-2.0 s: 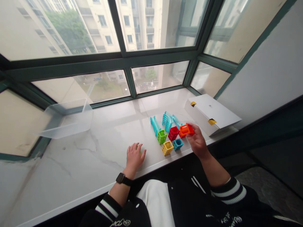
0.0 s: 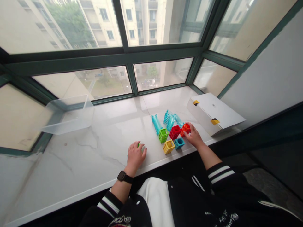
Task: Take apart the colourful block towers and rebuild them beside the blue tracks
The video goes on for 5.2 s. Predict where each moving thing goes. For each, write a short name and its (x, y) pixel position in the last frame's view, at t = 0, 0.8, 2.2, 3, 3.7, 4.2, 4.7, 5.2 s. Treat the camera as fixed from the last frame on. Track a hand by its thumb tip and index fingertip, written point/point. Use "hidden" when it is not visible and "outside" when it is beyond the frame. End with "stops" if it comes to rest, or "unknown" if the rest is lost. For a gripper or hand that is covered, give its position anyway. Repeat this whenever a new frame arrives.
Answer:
blue cube block: hidden hidden hidden (132, 158) (132, 157) (132, 157) (124, 158) (130, 155)
right hand: (185, 132)/(186, 123) (186, 133)/(186, 123) (187, 131)/(186, 123) (169, 138)/(164, 134) (143, 165)/(137, 152) (144, 166)/(137, 152) (145, 167)/(137, 154) (138, 162)/(135, 146)

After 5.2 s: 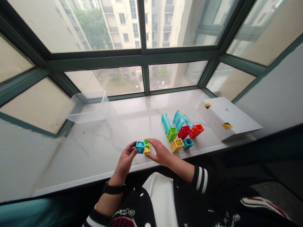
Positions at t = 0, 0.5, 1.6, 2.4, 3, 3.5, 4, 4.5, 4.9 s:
blue cube block: (140, 147) (148, 150) (149, 149) (201, 133) (194, 138) (191, 139) stops
left hand: (136, 148)/(136, 142) (144, 150)/(144, 144) (146, 150)/(147, 146) (147, 145)/(147, 142) (150, 143)/(152, 139) stops
right hand: (147, 155)/(146, 140) (150, 155)/(146, 147) (149, 155)/(147, 142) (196, 138)/(204, 126) (191, 143)/(194, 133) (188, 144)/(191, 134) stops

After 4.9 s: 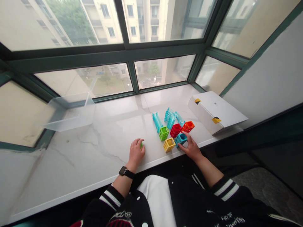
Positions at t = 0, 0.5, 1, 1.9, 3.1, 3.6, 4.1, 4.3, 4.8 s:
green cube block: (142, 145) (141, 146) (142, 146) (142, 146) (141, 145) (142, 145) (136, 146) (134, 143) (137, 142)
left hand: (142, 146)/(144, 141) (142, 146)/(144, 141) (142, 146)/(145, 140) (142, 146)/(145, 141) (142, 146)/(145, 141) (142, 146)/(145, 140) (136, 145)/(136, 140) (132, 143)/(132, 138) (136, 142)/(133, 139)
right hand: (179, 143)/(183, 132) (180, 144)/(186, 130) (185, 133)/(180, 127) (178, 133)/(174, 129) (183, 137)/(181, 134) (183, 137)/(181, 134) (180, 137)/(178, 130) (166, 141)/(161, 135) (139, 156)/(140, 154)

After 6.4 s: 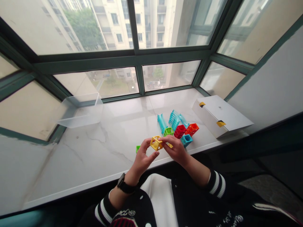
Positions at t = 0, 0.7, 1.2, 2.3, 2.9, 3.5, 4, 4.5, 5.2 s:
yellow cube block: (156, 143) (156, 145) (155, 147) (176, 134) (180, 137) (178, 138) stops
left hand: (158, 152)/(155, 141) (150, 144)/(158, 142) (150, 143)/(157, 143) (158, 145)/(160, 145) (173, 151)/(170, 140) (172, 150)/(171, 143) (172, 149)/(171, 144) (172, 150)/(171, 144) (163, 147)/(163, 141)
right hand: (162, 143)/(158, 141) (163, 147)/(160, 137) (158, 156)/(154, 143) (177, 137)/(173, 129) (181, 140)/(176, 131) (180, 142)/(173, 133) (179, 143)/(172, 135) stops

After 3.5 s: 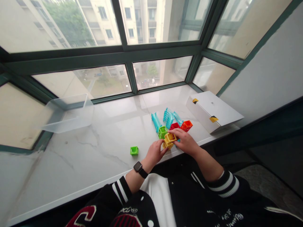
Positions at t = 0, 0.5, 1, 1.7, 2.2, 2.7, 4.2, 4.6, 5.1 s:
green cube block: (134, 151) (134, 151) (134, 151) (134, 151) (134, 151) (136, 150) (142, 146) (144, 147) (155, 137)
left hand: (167, 148)/(166, 142) (167, 148)/(166, 143) (167, 149)/(166, 142) (158, 147)/(157, 140) (136, 153)/(134, 144) (137, 153)/(135, 146) (147, 150)/(142, 144) (146, 151)/(143, 141) (156, 145)/(150, 132)
right hand: (174, 140)/(167, 132) (174, 141)/(166, 134) (173, 142)/(165, 135) (174, 142)/(166, 134) (173, 142)/(166, 134) (177, 143)/(173, 129) (147, 150)/(139, 146) (150, 151)/(142, 139) (162, 139)/(153, 132)

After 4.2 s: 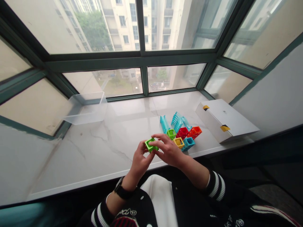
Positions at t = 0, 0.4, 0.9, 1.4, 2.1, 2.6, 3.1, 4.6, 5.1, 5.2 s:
green cube block: (151, 145) (153, 147) (165, 138) (182, 125) (173, 131) stops
left hand: (155, 150)/(151, 143) (154, 151)/(152, 141) (165, 146)/(160, 132) (170, 140)/(168, 129) (171, 138)/(170, 132) (171, 138)/(169, 131) (171, 138)/(169, 132) (141, 153)/(141, 148) stops
right hand: (155, 149)/(149, 145) (159, 151)/(153, 138) (171, 141)/(163, 132) (188, 128)/(183, 120) (178, 132)/(172, 126) (177, 133)/(171, 127) (177, 133)/(171, 127) (178, 130)/(174, 121) (156, 161)/(148, 154) (150, 165)/(143, 156)

